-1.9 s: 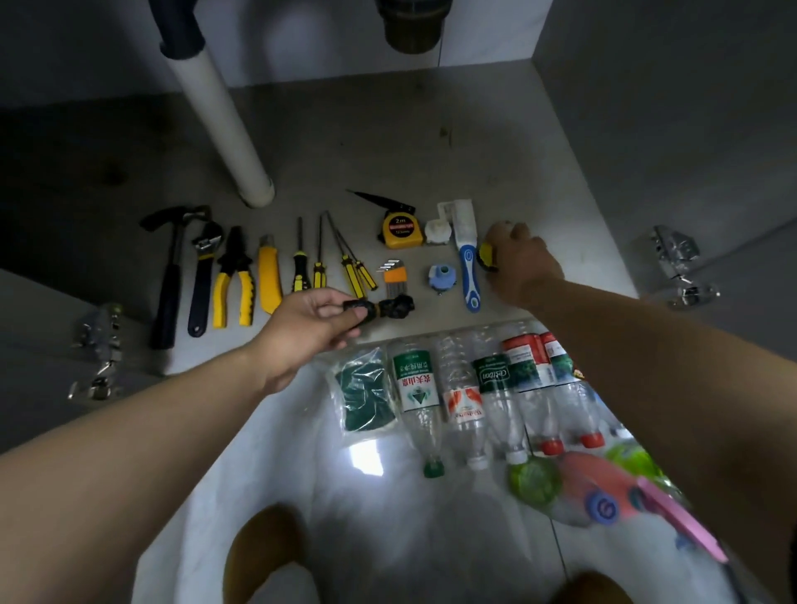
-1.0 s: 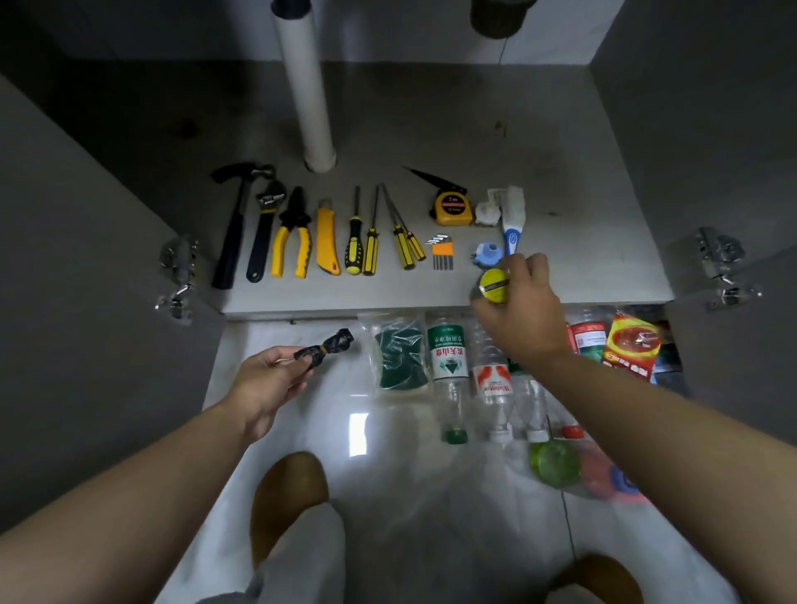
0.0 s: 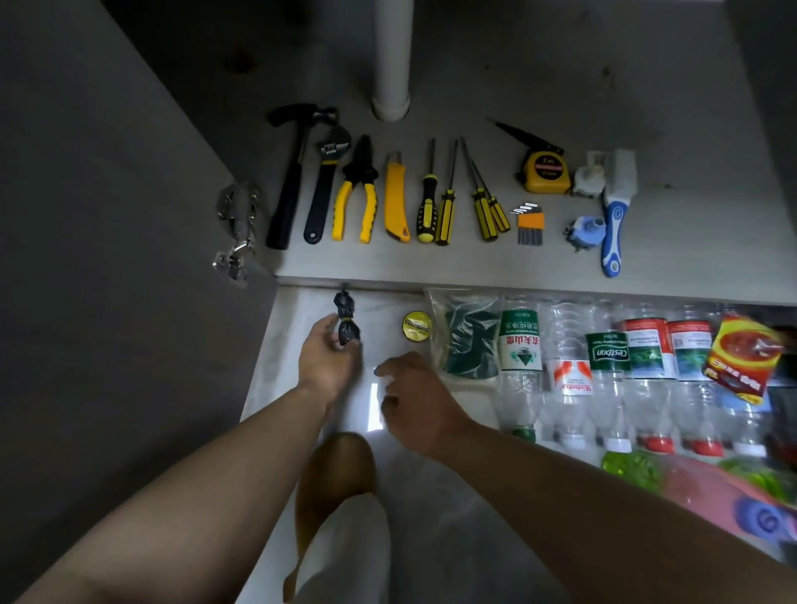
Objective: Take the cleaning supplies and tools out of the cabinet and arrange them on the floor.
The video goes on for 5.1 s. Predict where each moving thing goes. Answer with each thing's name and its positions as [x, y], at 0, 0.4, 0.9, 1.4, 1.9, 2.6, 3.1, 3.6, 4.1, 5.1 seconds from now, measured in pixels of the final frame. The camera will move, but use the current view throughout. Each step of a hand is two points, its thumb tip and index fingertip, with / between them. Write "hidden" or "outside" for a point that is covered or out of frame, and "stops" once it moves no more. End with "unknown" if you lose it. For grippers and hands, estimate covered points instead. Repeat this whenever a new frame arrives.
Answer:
black bundled roll with rubber band: [345, 318] [390, 311] stops
blue and white scrub brush: [615, 212] [615, 212] [619, 213] [637, 248] [410, 348] [334, 336] stops
blue plastic cap fitting: [585, 232] [585, 232] [585, 232] [585, 232] [585, 232] [583, 230] [559, 243] [427, 307] [365, 347] [366, 360]
white plastic cap fitting: [588, 181] [588, 181] [588, 181] [588, 181] [588, 181] [588, 181] [588, 181] [588, 181] [584, 197] [415, 391]
left hand: [354, 342]/[341, 320] [385, 338]/[401, 324] [502, 273]/[515, 272] [548, 313]/[549, 306] [407, 351]/[419, 355] [328, 344]/[329, 332] [377, 320]/[382, 301] [452, 320]/[444, 297] [379, 359]/[376, 343] [421, 428]/[428, 380]
right hand: [393, 398]/[377, 371] [542, 303]/[524, 302] [607, 280]/[610, 268] [595, 322]/[616, 311] [486, 378]/[486, 379] [577, 250]/[594, 200] [567, 241]/[570, 234] [540, 227]/[528, 222] [584, 204]/[588, 194] [426, 394]/[414, 392]

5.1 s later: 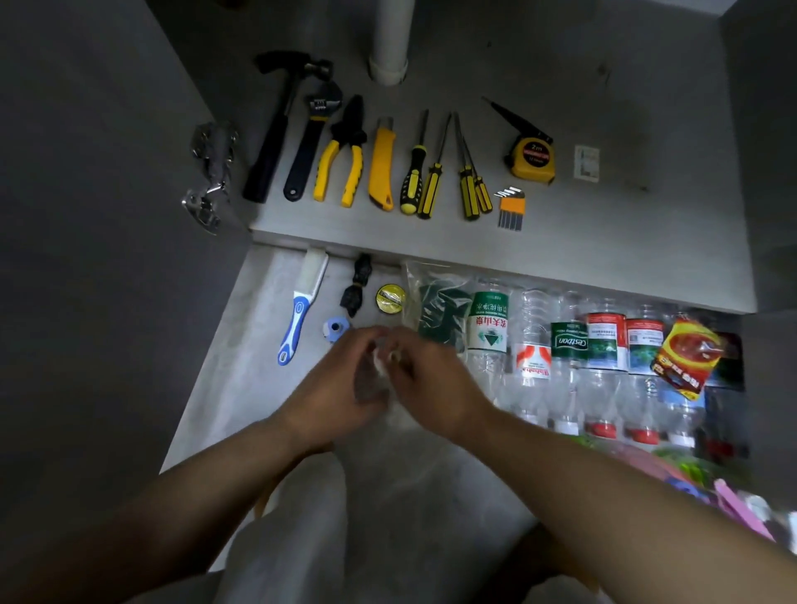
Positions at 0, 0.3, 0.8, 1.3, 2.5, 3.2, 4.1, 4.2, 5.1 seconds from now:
white plastic cap fitting: [381, 359] [361, 379] [365, 364] hidden [362, 370] stops
green-capped bottle with green and white label: [487, 336] [487, 336] [487, 340] [604, 365] [719, 384] [725, 386] [696, 384] stops
clear bag of green scouring pads: [441, 308] [441, 308] [441, 308] [441, 308] [457, 316] [497, 327] [493, 319] stops
yellow tape measure: [533, 158] [533, 158] [533, 158] [533, 158] [533, 158] [533, 158] [533, 158] [526, 155] [441, 236]
left hand: [384, 395]/[396, 349] [374, 393]/[374, 370] [374, 367]/[375, 347] [525, 379]/[533, 363] [452, 308]/[414, 277] [499, 317]/[461, 309] [464, 234]/[471, 238] [459, 229]/[468, 232] [437, 229]/[441, 220]
right hand: [392, 362]/[381, 358] [417, 390]/[404, 378] [461, 378]/[504, 353] [573, 406]/[592, 391] [645, 392]/[683, 383] [645, 393]/[691, 374] [531, 212]/[538, 159] [528, 204]/[535, 140] [508, 207]/[523, 174]

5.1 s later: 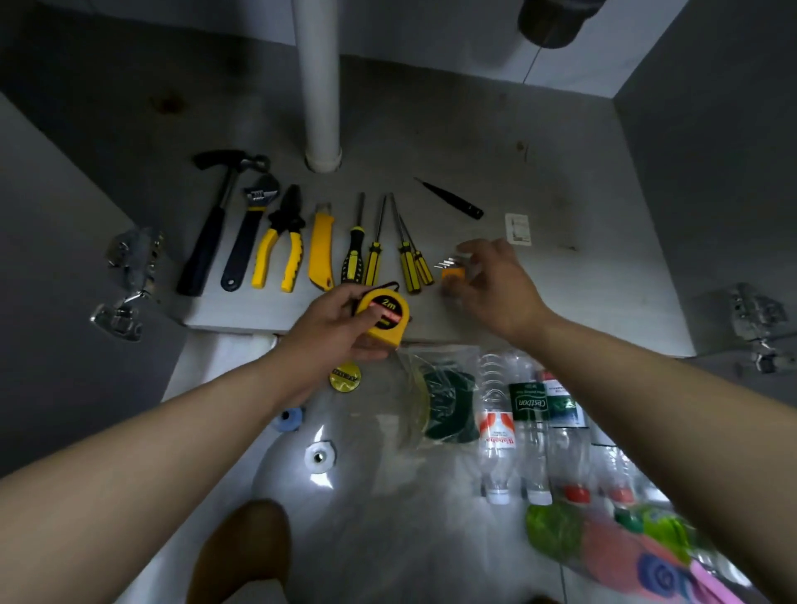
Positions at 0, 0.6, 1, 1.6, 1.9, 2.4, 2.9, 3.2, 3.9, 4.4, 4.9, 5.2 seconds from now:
white plastic cap fitting: [320, 456] [320, 456] [320, 456] [325, 459] [320, 454] [328, 418] stops
yellow tape measure: [384, 315] [358, 417] [386, 371] [380, 374] stops
hex key set in orange holder: [452, 270] [463, 304] [417, 412] [356, 477] [353, 445] [358, 428] [372, 424] stops
small yellow screwdriver: [422, 266] [422, 266] [422, 266] [422, 266] [422, 266] [422, 266] [422, 266] [422, 265] [439, 279] [377, 463] [402, 477] [403, 472]
long yellow striped screwdriver: [407, 260] [407, 260] [407, 260] [407, 260] [407, 260] [407, 260] [407, 260] [407, 260] [401, 262] [359, 445] [340, 480] [339, 480]
left hand: [376, 311]/[381, 300] [360, 414]/[361, 389] [392, 385]/[380, 346] [328, 434]/[329, 408] [318, 475]/[327, 443] [306, 416]/[323, 404] [340, 382]/[356, 372] [353, 301]/[363, 284] [386, 265]/[363, 271] [358, 478]/[340, 488] [344, 492]/[333, 516] [335, 485]/[329, 504]
right hand: [447, 281]/[458, 248] [452, 305]/[473, 291] [418, 412]/[420, 413] [350, 471]/[370, 455] [346, 462]/[358, 435] [362, 524]/[357, 433] [365, 432]/[348, 409] [423, 302]/[420, 268] [442, 293]/[448, 292] [367, 473]/[389, 496] [404, 494]/[411, 490] [386, 485]/[385, 504]

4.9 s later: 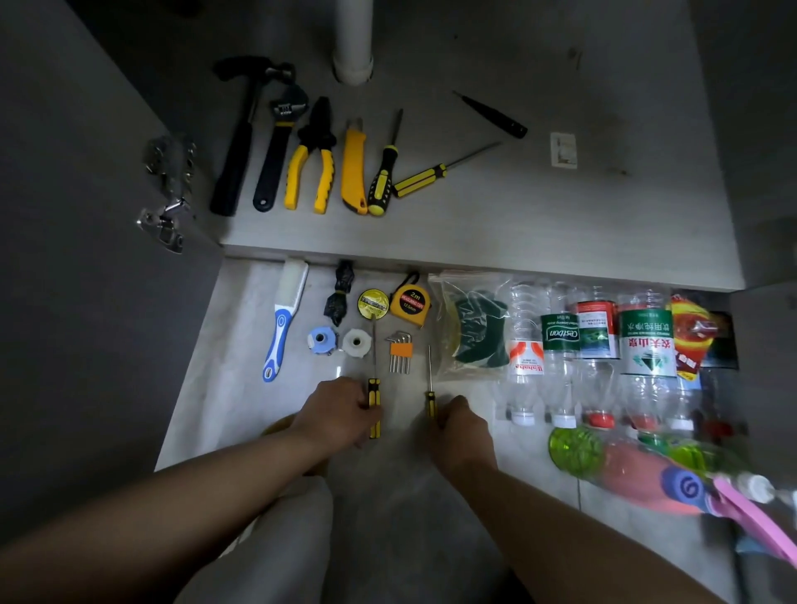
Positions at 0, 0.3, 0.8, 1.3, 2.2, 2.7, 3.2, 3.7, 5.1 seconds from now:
long yellow striped screwdriver: [430, 176] [430, 176] [430, 176] [428, 160] [484, 424] [480, 455] [481, 444] stops
black claw hammer: [240, 135] [240, 135] [240, 135] [245, 108] [386, 366] [314, 400] [364, 407] [398, 476] [422, 471]
left hand: [376, 408]/[366, 428] [368, 403]/[362, 419] [352, 223]/[352, 208] [267, 163]/[246, 126] [385, 373]/[382, 370] [315, 411]/[305, 402] [358, 414]/[367, 399] [373, 427]/[385, 420] [282, 158]/[258, 151]
right hand: [433, 413]/[439, 410] [416, 403]/[415, 420] [418, 254]/[416, 219] [420, 207]/[427, 199] [477, 446]/[478, 421] [490, 486]/[486, 457] [468, 457]/[472, 434] [386, 475]/[406, 463] [404, 237]/[397, 242]

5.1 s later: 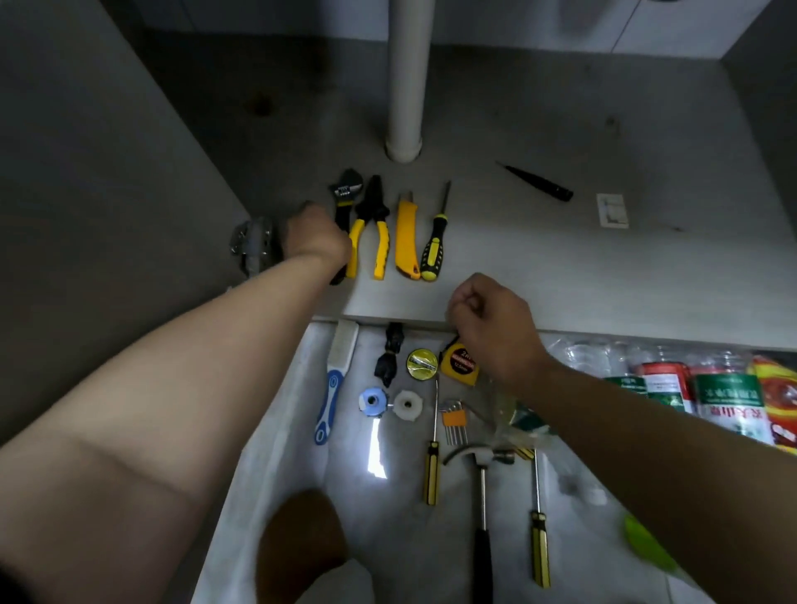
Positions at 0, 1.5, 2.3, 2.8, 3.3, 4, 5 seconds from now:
black-handled adjustable wrench: [342, 218] [503, 499] [522, 534] [520, 527] [518, 520] stops
yellow-handled pliers: [370, 225] [375, 219] [372, 265] [432, 419] [461, 460] [456, 533] [459, 527]
screwdriver with black and yellow grip: [435, 240] [435, 240] [435, 240] [435, 240] [435, 240] [452, 227] [384, 478]
left hand: [340, 230]/[319, 224] [401, 230]/[356, 220] [395, 311]/[356, 268] [450, 446]/[444, 424] [430, 406]/[438, 407] [434, 259]/[435, 239] [391, 502]/[378, 482]
right hand: [460, 304]/[453, 308] [478, 498]/[493, 532] [506, 519]/[503, 535] [491, 483]/[492, 480] [460, 459]/[454, 449] [456, 541]/[455, 510] [464, 461]/[446, 461]

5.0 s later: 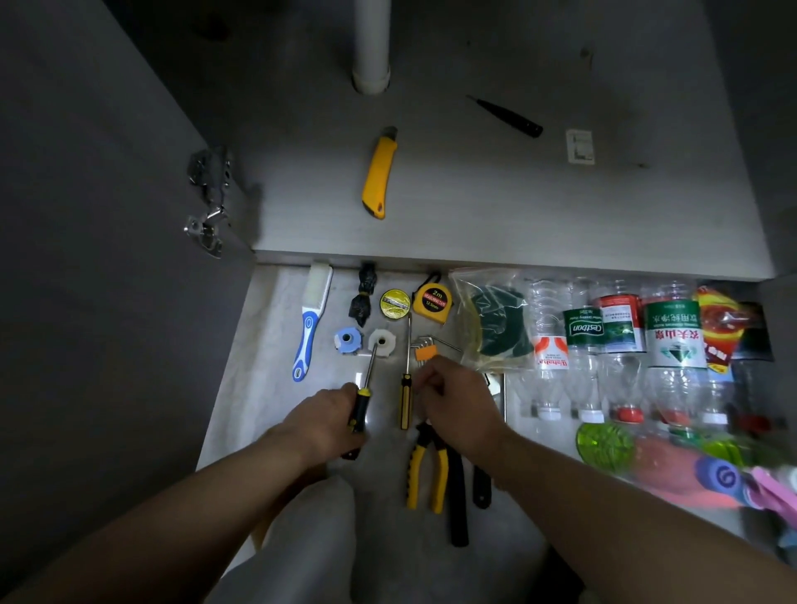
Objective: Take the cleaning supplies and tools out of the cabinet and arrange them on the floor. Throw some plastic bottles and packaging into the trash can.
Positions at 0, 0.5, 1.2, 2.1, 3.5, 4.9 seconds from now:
green-capped bottle with green and white label: [674, 349] [674, 349] [674, 349] [674, 349] [674, 349] outside
yellow utility knife: [379, 173] [387, 156] [375, 216] [298, 319] [292, 340] hidden
black voltage tester pen: [509, 117] [509, 117] [513, 127] [498, 357] [349, 392] [379, 442]
left hand: [367, 429]/[355, 412] [389, 224]/[386, 175] [354, 269]/[361, 251] [293, 348]/[290, 337] [354, 404]/[340, 392] [683, 368]/[670, 322]
right hand: [433, 386]/[416, 386] [498, 219]/[497, 195] [514, 173]/[522, 154] [507, 389]/[505, 373] [542, 345]/[530, 345] [660, 356]/[678, 329]

